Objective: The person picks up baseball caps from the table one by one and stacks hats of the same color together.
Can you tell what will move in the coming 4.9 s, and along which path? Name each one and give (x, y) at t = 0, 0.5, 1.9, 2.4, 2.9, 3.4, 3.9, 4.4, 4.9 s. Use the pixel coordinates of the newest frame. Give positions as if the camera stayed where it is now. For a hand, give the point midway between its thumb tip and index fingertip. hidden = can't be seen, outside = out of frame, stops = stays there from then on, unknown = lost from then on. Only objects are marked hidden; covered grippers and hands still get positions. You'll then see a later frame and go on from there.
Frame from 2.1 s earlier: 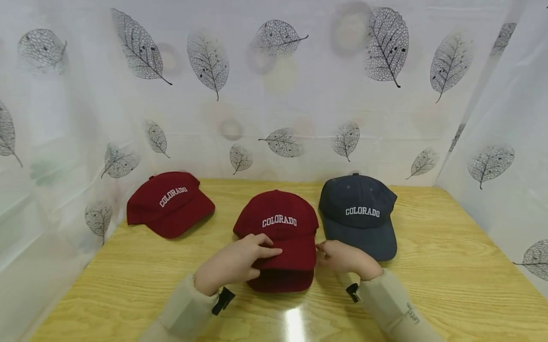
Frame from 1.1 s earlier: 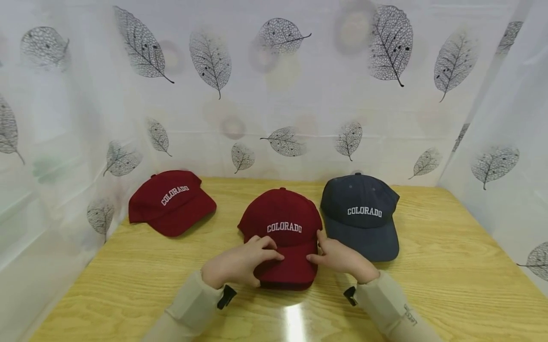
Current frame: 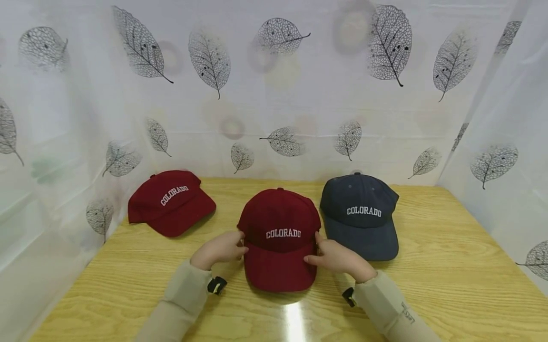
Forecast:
left hand: (246, 250) (246, 248) (249, 249) (249, 248) (249, 251) (278, 272) (286, 281) stops
right hand: (309, 245) (308, 243) (308, 241) (309, 245) (309, 244) (310, 211) (288, 188) (271, 195) (270, 197)

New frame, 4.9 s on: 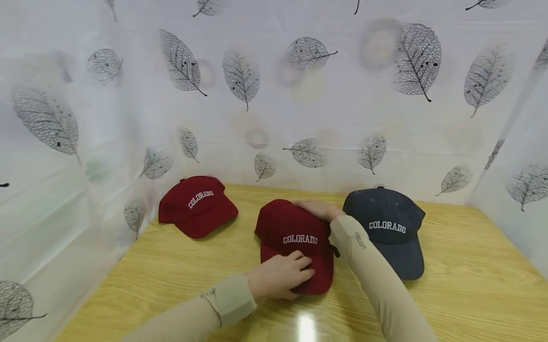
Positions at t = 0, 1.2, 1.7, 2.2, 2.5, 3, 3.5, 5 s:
left hand: (306, 286) (303, 286) (269, 257) (273, 252) (272, 253) (265, 244) (232, 222) (215, 221)
right hand: (292, 205) (316, 202) (329, 236) (323, 256) stops

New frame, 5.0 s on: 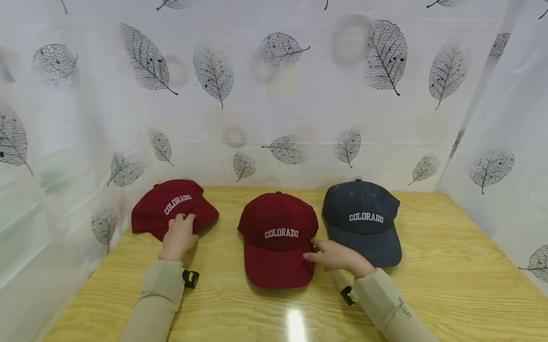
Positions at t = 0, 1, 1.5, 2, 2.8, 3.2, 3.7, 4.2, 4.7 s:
red Colorado baseball cap: (174, 208) (193, 204) (218, 186) (253, 188) (277, 198) (280, 208) (277, 206) (289, 200) (283, 202)
left hand: (194, 225) (190, 200) (195, 194) (219, 201) (278, 211) (284, 230) (272, 227) (247, 216) (272, 217)

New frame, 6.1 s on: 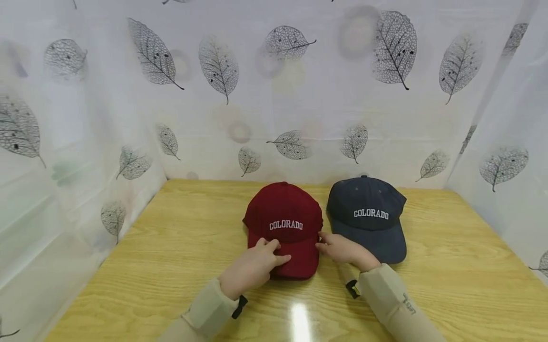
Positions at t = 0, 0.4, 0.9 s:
left hand: (281, 265) (265, 247) (258, 246)

